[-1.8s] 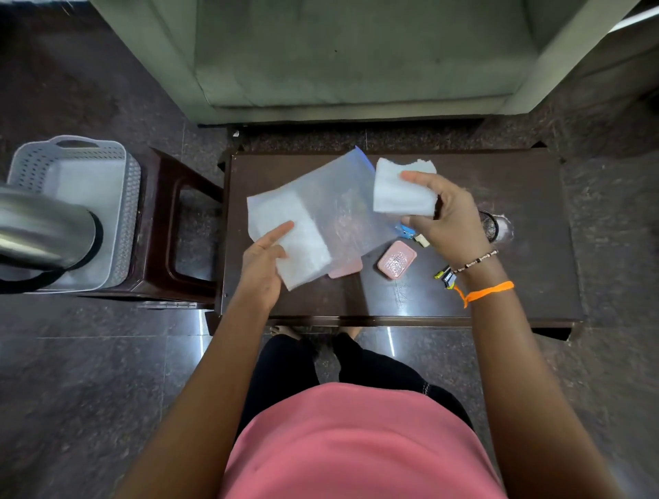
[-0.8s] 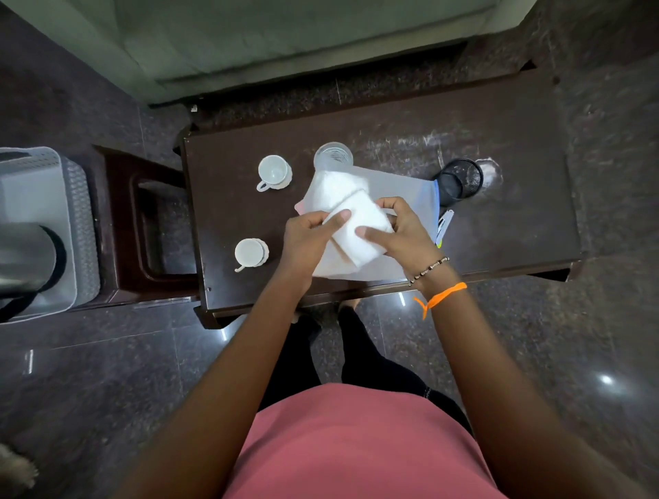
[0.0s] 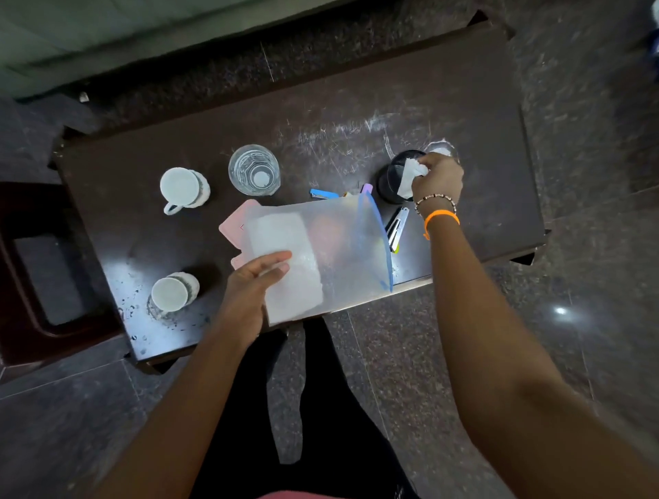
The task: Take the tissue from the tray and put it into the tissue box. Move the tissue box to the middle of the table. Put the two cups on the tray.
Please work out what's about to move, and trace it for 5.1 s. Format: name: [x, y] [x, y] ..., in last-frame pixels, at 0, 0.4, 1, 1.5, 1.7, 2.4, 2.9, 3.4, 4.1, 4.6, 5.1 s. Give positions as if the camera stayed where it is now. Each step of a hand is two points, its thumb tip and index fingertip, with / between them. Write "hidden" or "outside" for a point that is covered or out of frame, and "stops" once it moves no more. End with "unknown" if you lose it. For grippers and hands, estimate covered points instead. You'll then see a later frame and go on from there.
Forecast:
folded white tissues: [412, 177] [405, 177] [405, 177] [405, 177] [405, 177] [405, 177] [405, 177] [319, 157] [302, 155] stops
clear zip bag of tissues: [317, 257] [305, 240] [310, 298] [303, 320] [312, 320] [345, 271] [333, 278] stops
black mesh tissue holder: [402, 177] [402, 177] [402, 177] [402, 177] [402, 177] [402, 177] [406, 175] [320, 155] [302, 154] stops
left hand: [287, 267]/[292, 257] [281, 268]/[278, 254] [248, 283]/[244, 266] [264, 320]/[266, 309] [267, 304]/[266, 299] [310, 282]/[318, 279] [315, 248]/[324, 244] [274, 226]/[259, 204] [270, 213]/[240, 189] [260, 250]/[266, 241] [177, 323]/[160, 324]
right hand: [427, 178]/[418, 160] [415, 192]/[435, 182] [348, 290]/[363, 260] [345, 310]/[350, 298] [366, 302]/[357, 298] [377, 223]/[371, 221] [414, 198]/[419, 191] [337, 177]/[345, 168] [325, 175]/[326, 167] [320, 202]/[313, 199] [209, 246]/[195, 250]

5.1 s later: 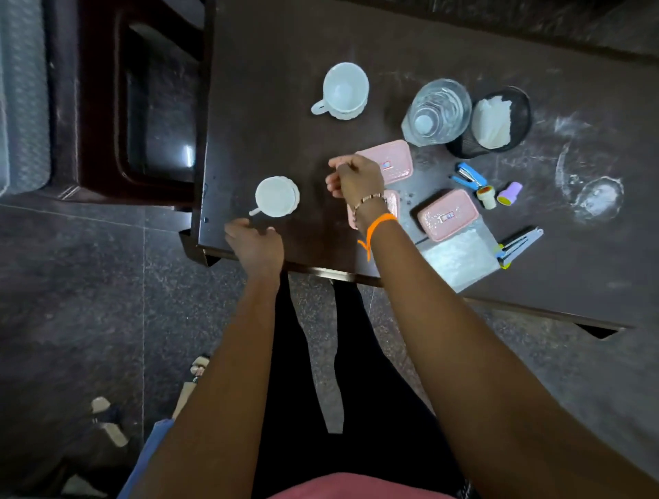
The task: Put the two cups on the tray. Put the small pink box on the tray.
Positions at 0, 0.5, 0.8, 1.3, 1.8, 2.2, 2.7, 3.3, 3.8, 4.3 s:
white cup: [277, 197] [278, 197] [234, 186] outside outside outside stops
white cup: [345, 91] [344, 89] [286, 105] outside outside outside stops
small pink box: [389, 162] [389, 162] [389, 162] [389, 162] [389, 162] [389, 162] [389, 162] [382, 164] [370, 167] [172, 116]
small pink box: [373, 210] [373, 210] [373, 210] [373, 210] [373, 210] [373, 210] [373, 210] [372, 208] [352, 213] [99, 150]
left hand: [270, 231]/[250, 223] [259, 199]/[266, 202] [215, 194]/[224, 207] outside outside outside [146, 192]/[161, 189] [336, 220]/[347, 207] [323, 221]/[326, 207] [99, 181]/[74, 157]
right hand: [344, 170]/[331, 167] [344, 117]/[333, 117] [295, 126]/[294, 129] outside outside outside [188, 152]/[179, 149] [407, 171]/[407, 168] [392, 177]/[391, 173] [194, 119]/[178, 110]

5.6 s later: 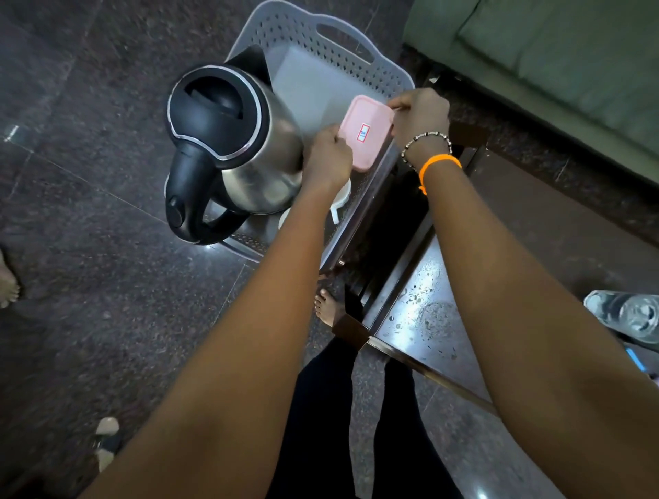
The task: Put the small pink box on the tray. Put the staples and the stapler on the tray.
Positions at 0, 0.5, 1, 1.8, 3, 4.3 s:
clear zip bag of tissues: [617, 441] [617, 441] [617, 441] [589, 429] [571, 395] [571, 395]
small pink box: [616, 386] [616, 386] [616, 386] [614, 392] [609, 369] [346, 60]
small cream stamp: [638, 381] [638, 381] [638, 381] [638, 381] [629, 387] [409, 185]
left hand: [336, 144]/[354, 145] [378, 202]/[387, 185] [535, 345]/[556, 350] [597, 384]/[600, 381] [578, 374]/[600, 376] [305, 83]/[315, 68]
right hand: [405, 113]/[385, 103] [421, 189]/[412, 177] [571, 363]/[561, 351] [605, 437]/[625, 447] [647, 398]/[656, 389] [407, 181]/[420, 177]

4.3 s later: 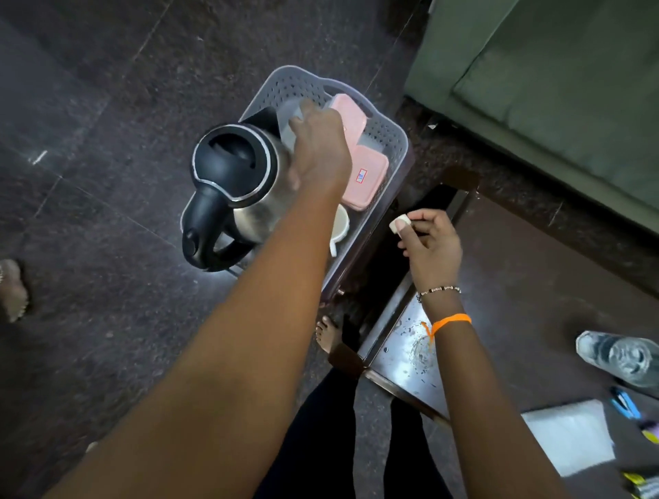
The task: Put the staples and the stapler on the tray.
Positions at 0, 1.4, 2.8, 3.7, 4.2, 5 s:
small pink box: [348, 118] [333, 157] stops
small cream stamp: [401, 224] [378, 151] stops
small purple stamp: [652, 433] [652, 433] [649, 427] [541, 350] [411, 204] [365, 144]
small blue stapler: [625, 404] [625, 404] [613, 407] [504, 336] [356, 171] [302, 125]
left hand: [312, 136]/[321, 123] [427, 264]/[439, 258] [619, 423]/[611, 416] [517, 363]/[531, 357] [362, 199]/[374, 175] [319, 146]/[315, 136]
right hand: [398, 221]/[409, 219] [458, 268]/[449, 259] [646, 452]/[632, 426] [553, 362]/[543, 345] [408, 215]/[410, 196] [372, 138]/[361, 130]

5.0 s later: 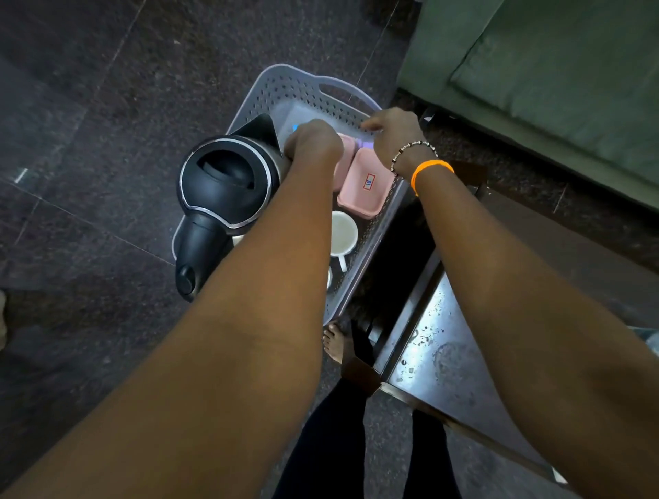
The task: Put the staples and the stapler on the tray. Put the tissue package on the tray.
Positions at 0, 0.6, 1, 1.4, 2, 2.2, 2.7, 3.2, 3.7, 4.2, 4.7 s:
small blue stapler: [297, 129] [296, 134] [302, 142] stops
silver and yellow stapler: outside outside outside outside outside outside [613, 387] [444, 247] [329, 124] [305, 115] [305, 127]
left hand: [318, 152]/[312, 141] [332, 140]/[327, 119] [478, 293]/[486, 282] [619, 417]/[627, 412] [657, 457]/[657, 459] [658, 456]/outside [590, 406]/[599, 398] [385, 276]/[393, 262] [342, 219]/[342, 196] stops
right hand: [376, 138]/[362, 130] [421, 164]/[397, 147] [507, 291]/[495, 278] [655, 432]/[644, 418] outside outside [619, 418]/[619, 403] [458, 271]/[444, 251] [350, 127]/[325, 122] [325, 111]/[315, 105] [373, 144]/[356, 137]

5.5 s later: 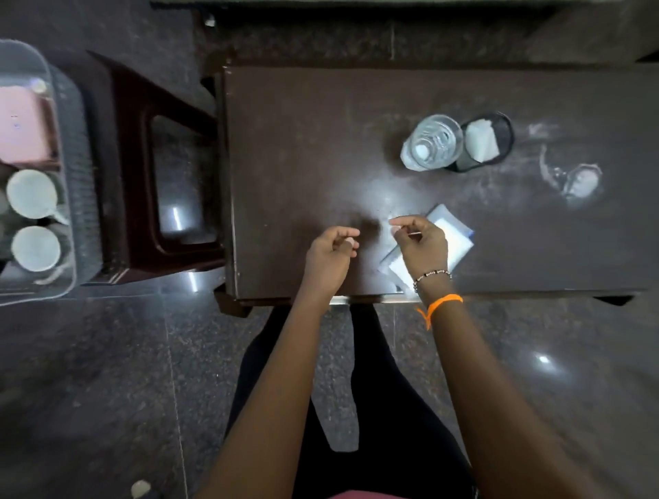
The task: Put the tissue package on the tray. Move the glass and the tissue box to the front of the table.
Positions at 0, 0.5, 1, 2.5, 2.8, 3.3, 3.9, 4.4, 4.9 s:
clear zip bag of tissues: [438, 245] [419, 250] [393, 250] [86, 241] outside outside outside outside hidden
left hand: [346, 242]/[358, 237] [396, 263]/[405, 259] [388, 254]/[370, 231] [17, 237]/[19, 237] outside [10, 188]/[4, 174] [23, 188]/[19, 161] [108, 199]/[111, 184] [386, 197]/[393, 189]
right hand: [397, 230]/[390, 223] [431, 252]/[438, 257] [408, 241]/[422, 235] [151, 229]/[146, 215] [78, 122]/[60, 106] outside outside [150, 173]/[141, 171] [461, 202]/[450, 198]

